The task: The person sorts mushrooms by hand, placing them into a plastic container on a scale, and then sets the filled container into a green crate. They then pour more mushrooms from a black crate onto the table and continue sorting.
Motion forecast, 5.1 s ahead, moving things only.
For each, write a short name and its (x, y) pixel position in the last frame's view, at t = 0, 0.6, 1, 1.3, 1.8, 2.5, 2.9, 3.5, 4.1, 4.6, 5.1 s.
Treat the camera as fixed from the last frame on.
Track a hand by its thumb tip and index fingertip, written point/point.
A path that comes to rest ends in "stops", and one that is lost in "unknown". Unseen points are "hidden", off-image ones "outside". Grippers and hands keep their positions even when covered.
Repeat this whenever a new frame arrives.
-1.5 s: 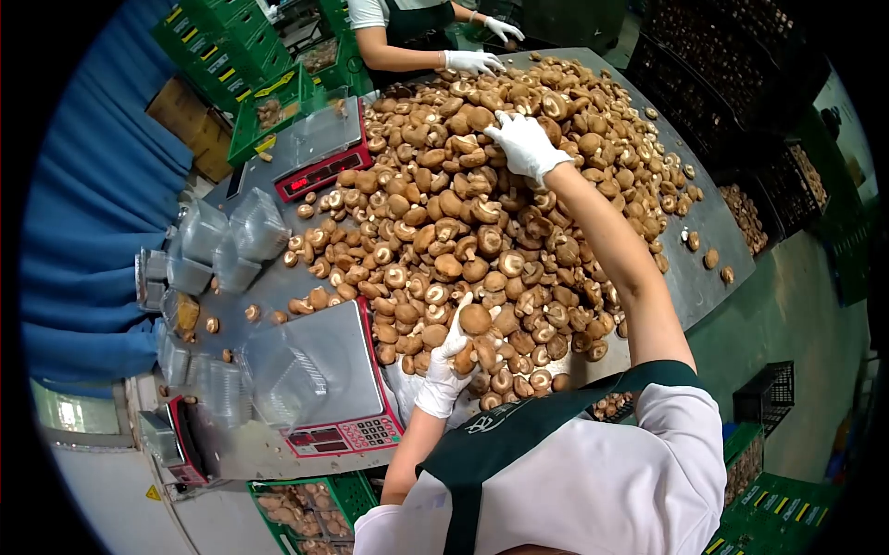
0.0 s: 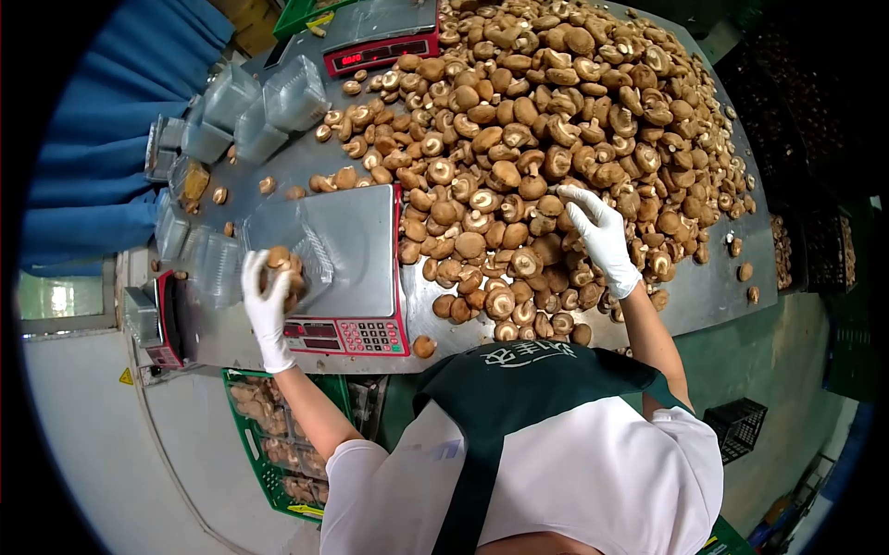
handful of brown mushrooms: hidden hidden hidden hidden hidden (481, 248) (522, 262) (517, 259) (499, 265) (496, 266) (488, 292)
brown shiitake mushrooms: hidden (470, 240) (602, 216) (549, 200) (598, 211) (546, 244) (552, 231) (579, 239) (536, 246) (531, 263) (526, 254)
left hand: (285, 274)/(263, 251) (416, 222)/(404, 199) (458, 230)/(451, 208) (470, 218)/(457, 185) (513, 196)/(498, 158) (488, 258)/(488, 230) (526, 275)/(517, 240) (505, 246)/(522, 243) (473, 248)/(503, 235) (470, 248)/(503, 238) (461, 258)/(506, 249)
right hand: (567, 206)/(562, 190) (480, 244)/(471, 225) (610, 185)/(590, 182) (539, 207)/(549, 181) (591, 192)/(587, 188) (551, 252)/(555, 248) (561, 232)/(562, 214) (590, 236)/(578, 224) (539, 252)/(541, 238) (540, 250)/(534, 230) (541, 256)/(538, 238)

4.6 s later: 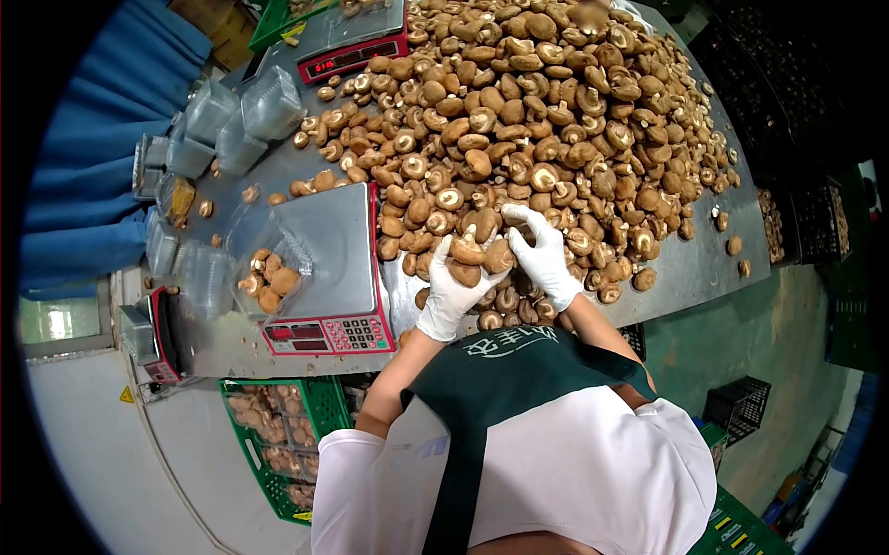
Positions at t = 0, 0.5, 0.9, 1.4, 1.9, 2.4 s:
handful of brown mushrooms: (472, 254) (464, 279) (479, 278) (480, 280) (468, 272) (460, 262)
left hand: (444, 237)/(477, 226) (435, 248)/(481, 236) (455, 253)/(487, 252) (458, 253)/(489, 257) (435, 253)/(472, 242) (444, 264)/(444, 225)
right hand: (513, 233)/(506, 214) (516, 240)/(512, 223) (508, 275)/(505, 228) (511, 283)/(499, 232) (511, 274)/(507, 238) (492, 287)/(492, 265)

